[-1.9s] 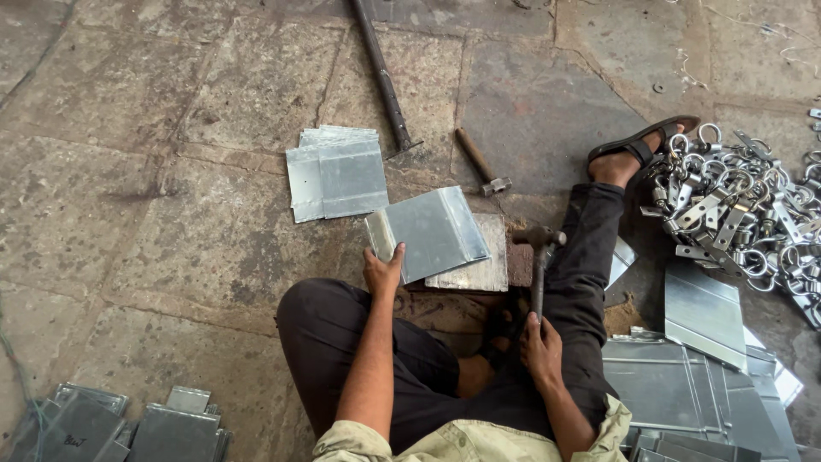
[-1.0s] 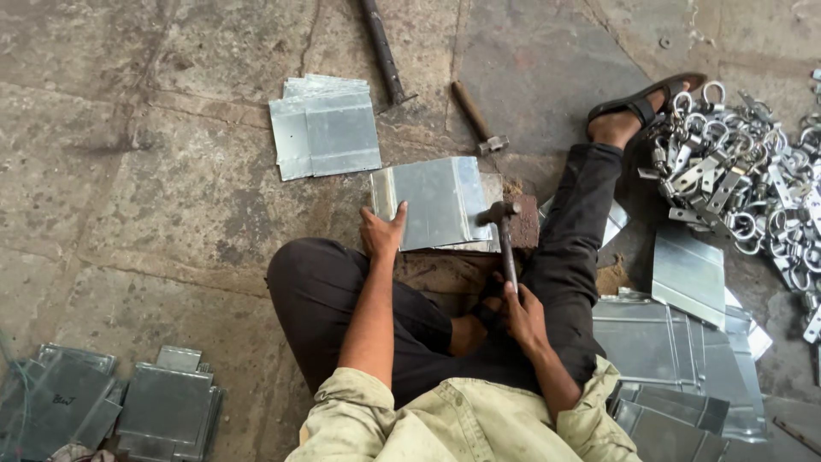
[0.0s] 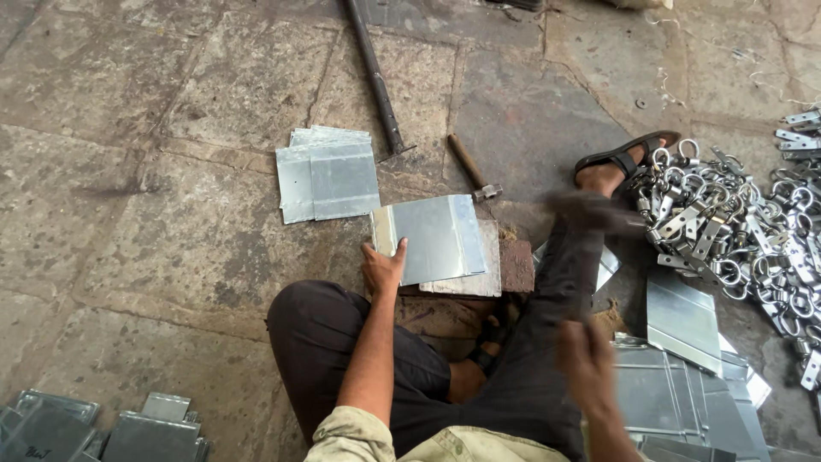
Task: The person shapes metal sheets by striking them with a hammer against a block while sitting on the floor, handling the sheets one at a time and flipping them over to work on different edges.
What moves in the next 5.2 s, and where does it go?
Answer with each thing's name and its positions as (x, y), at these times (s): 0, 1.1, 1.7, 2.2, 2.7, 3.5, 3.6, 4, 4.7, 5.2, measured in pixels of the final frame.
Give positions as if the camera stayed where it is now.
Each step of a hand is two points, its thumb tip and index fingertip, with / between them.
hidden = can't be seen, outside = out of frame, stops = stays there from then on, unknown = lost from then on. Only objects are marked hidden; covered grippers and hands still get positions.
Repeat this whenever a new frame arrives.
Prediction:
ball-peen hammer with metal handle: (588, 254) (707, 366) (587, 291) (625, 269) (538, 234) (538, 258) (521, 271) (560, 256) (534, 264) (478, 282)
creased galvanized metal sheet: (428, 239) (430, 240) (428, 238) (433, 241) (429, 243) (430, 250) (429, 250) (428, 252) (421, 254) (420, 256)
left hand: (406, 240)/(372, 245) (407, 239)/(363, 238) (405, 237)/(362, 236) (406, 242)/(369, 243) (403, 243)/(365, 242) (405, 249)/(366, 245) (404, 250)/(365, 245) (401, 250)/(368, 249) (392, 256)/(357, 256) (394, 257)/(357, 256)
right hand: (571, 322)/(561, 325) (617, 367)/(591, 334) (556, 332)/(544, 325) (597, 324)/(575, 327) (548, 297)/(542, 319) (535, 314)/(528, 330) (521, 320)/(519, 331) (544, 321)/(551, 315) (532, 327)/(530, 347) (495, 322)/(497, 331)

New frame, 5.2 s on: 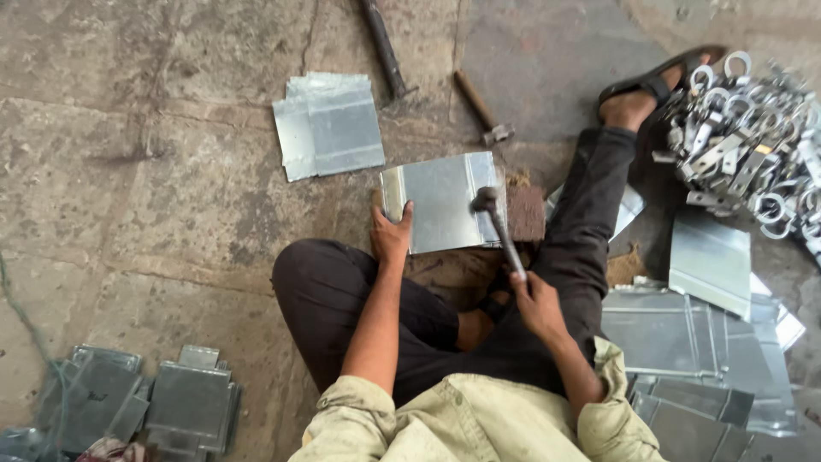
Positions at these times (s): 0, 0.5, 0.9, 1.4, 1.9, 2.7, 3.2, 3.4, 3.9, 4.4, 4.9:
ball-peen hammer with metal handle: (499, 231) (606, 235) (674, 231) (539, 185) (535, 212) (577, 186) (588, 214) (590, 197) (566, 194) (618, 180) (655, 167)
creased galvanized metal sheet: (440, 203) (448, 213) (450, 216) (449, 213) (453, 219) (467, 218) (468, 234) (468, 217) (468, 218) (468, 219) (465, 208)
left hand: (412, 205)/(375, 204) (418, 213)/(382, 212) (422, 211)/(383, 209) (418, 210)/(382, 209) (424, 214)/(387, 211) (435, 214)/(400, 216) (440, 224)/(400, 222) (438, 210)/(398, 206) (440, 213)/(401, 210) (438, 211)/(400, 210) (435, 202)/(398, 205)
right hand: (516, 272)/(518, 280) (557, 266)/(551, 264) (661, 268)/(622, 261) (558, 246)/(550, 262) (531, 253)/(530, 258) (579, 247)/(554, 261) (569, 242)/(548, 248) (583, 255)/(569, 253) (555, 233)/(558, 223) (572, 226)/(561, 222) (603, 224)/(590, 221)

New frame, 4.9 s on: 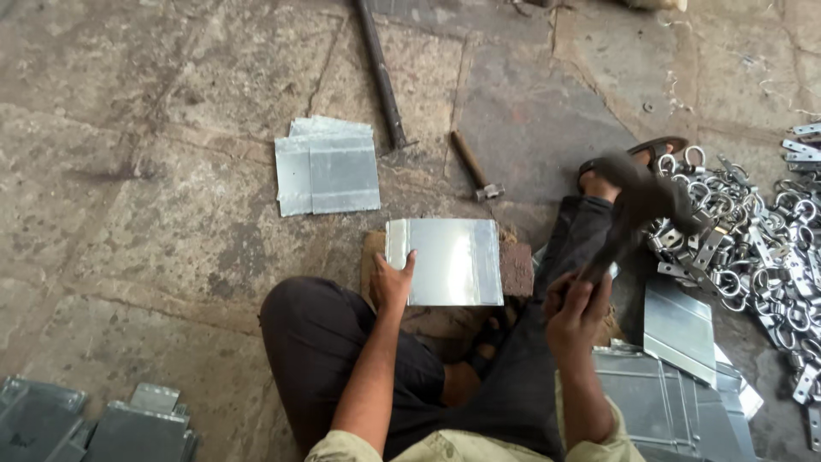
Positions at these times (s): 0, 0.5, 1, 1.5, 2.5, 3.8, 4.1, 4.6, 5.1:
ball-peen hammer with metal handle: (620, 234) (607, 214) (524, 224) (662, 269) (583, 258) (532, 302) (532, 298) (528, 295) (530, 303)
creased galvanized metal sheet: (444, 262) (444, 260) (437, 248) (439, 255) (440, 251) (440, 249) (431, 259) (426, 246) (447, 266)
left hand: (416, 253)/(378, 254) (417, 246)/(380, 245) (411, 245)/(373, 247) (419, 259)/(376, 255) (420, 252)/(376, 249) (425, 256)/(394, 203) (415, 256)/(376, 248) (392, 247)/(376, 246) (426, 252)/(397, 222)
right hand: (577, 282)/(564, 279) (573, 267)/(558, 276) (530, 279)/(520, 291) (617, 341)/(658, 295) (556, 311)/(579, 288) (518, 342)/(532, 325) (517, 337)/(529, 323) (512, 336)/(526, 320) (513, 342)/(530, 330)

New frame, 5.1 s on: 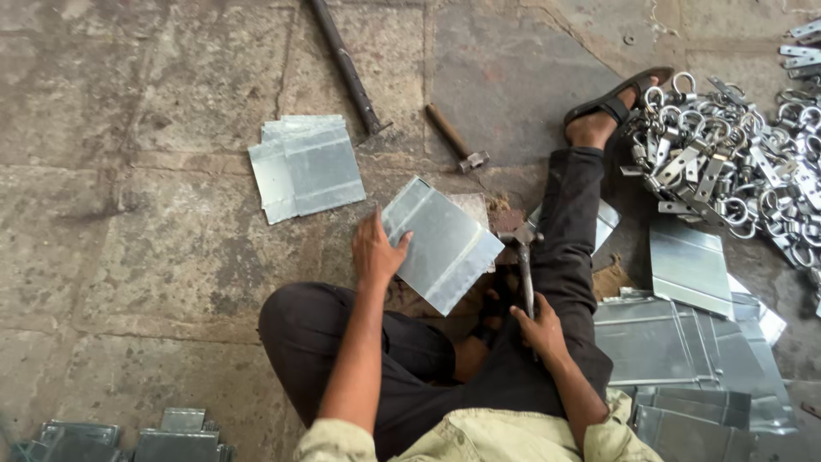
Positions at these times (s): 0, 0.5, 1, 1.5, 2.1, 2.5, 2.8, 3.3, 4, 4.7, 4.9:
ball-peen hammer with metal handle: (526, 267) (520, 255) (487, 263) (694, 232) (542, 168) (479, 202) (573, 190) (636, 209) (501, 225) (477, 236) (551, 181)
creased galvanized metal sheet: (436, 245) (434, 238) (435, 242) (434, 240) (429, 243) (428, 244) (427, 239) (425, 237) stops
left hand: (412, 234)/(378, 209) (405, 239)/(371, 238) (399, 237)/(367, 238) (410, 240)/(367, 236) (403, 240)/(363, 239) (402, 238)/(362, 238) (400, 236)/(364, 240) stops
right hand: (513, 309)/(529, 294) (512, 292)/(515, 301) (488, 304)/(491, 312) (647, 287)/(603, 269) (545, 230)/(530, 251) (505, 230)/(502, 252) (538, 240)/(519, 251) (579, 255)/(547, 256) (500, 265)/(502, 276) (505, 272)/(503, 283) (554, 255)/(542, 276)

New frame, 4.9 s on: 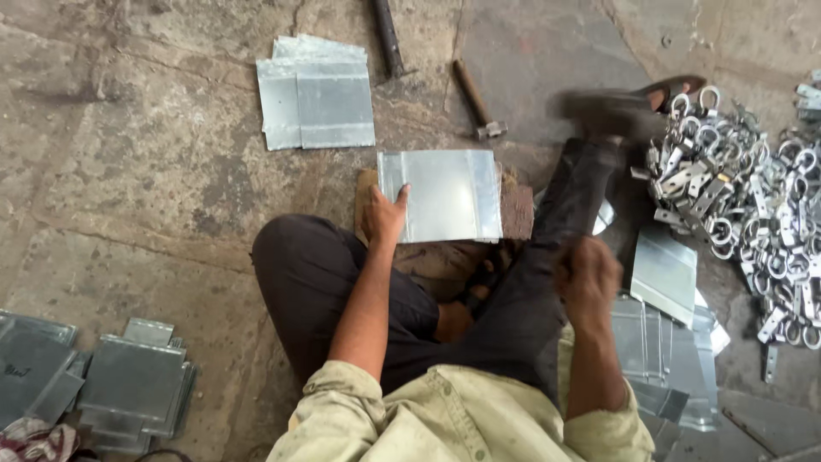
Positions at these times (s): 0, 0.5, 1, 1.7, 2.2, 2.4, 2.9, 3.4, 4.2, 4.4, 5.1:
ball-peen hammer with metal handle: (600, 167) (556, 179) (557, 200) (583, 197) (528, 225) (652, 211) (592, 192) (555, 216) (504, 246) (551, 230) (548, 249)
left hand: (411, 190)/(380, 194) (412, 192)/(379, 194) (413, 191)/(374, 188) (410, 192)/(373, 188) (411, 186)/(374, 185) (410, 190)/(378, 194) (411, 191)/(372, 186) (408, 191)/(367, 186) (407, 190)/(374, 195) (407, 191)/(369, 189) (389, 190)/(379, 190)
right hand: (586, 241)/(567, 260) (560, 246)/(547, 272) (547, 250)/(537, 270) (577, 266)/(558, 286) (528, 271)/(528, 286) (608, 276)/(586, 282) (571, 263)/(558, 285) (553, 278)/(543, 297) (520, 286)/(520, 298) (549, 285)/(539, 307) (535, 285)/(532, 304)

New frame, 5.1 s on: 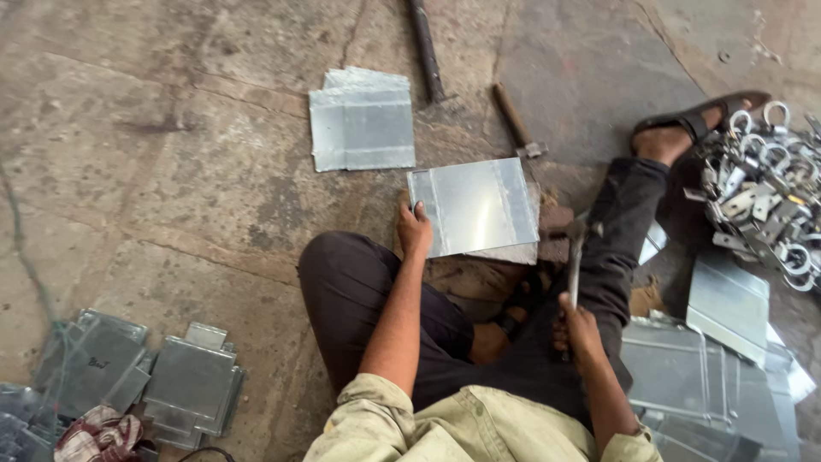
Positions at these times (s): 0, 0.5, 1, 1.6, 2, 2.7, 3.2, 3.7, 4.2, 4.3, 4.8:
ball-peen hammer with metal handle: (575, 259) (568, 259) (570, 277) (570, 277) (570, 277) (570, 277) (570, 277) (570, 277) (570, 277) (553, 257) (548, 259)
creased galvanized metal sheet: (472, 207) (360, 128) (341, 141) stops
creased galvanized metal sheet: (652, 241) (652, 241) (652, 241) (652, 241) (652, 241) (658, 241) (690, 304) (580, 198) (452, 220) (452, 225) (434, 214)
left hand: (418, 202)/(409, 203) (338, 183)/(331, 190) (389, 208)/(385, 204) (408, 258)/(407, 251) (397, 261)/(397, 255) (393, 256)/(391, 249) (395, 235)/(397, 235) (388, 214)/(415, 215) (400, 221)/(399, 218) (404, 210)/(391, 208) (379, 200)/(369, 186)
right hand: (565, 297)/(563, 316) (561, 296)/(576, 288) (613, 306)/(629, 300) (608, 335)/(626, 332) (594, 287)/(606, 281) (594, 273)/(590, 273) (667, 334)/(679, 337) (599, 263)/(597, 255) (529, 273)/(548, 245) (543, 286)/(571, 266) (532, 301)/(533, 296)

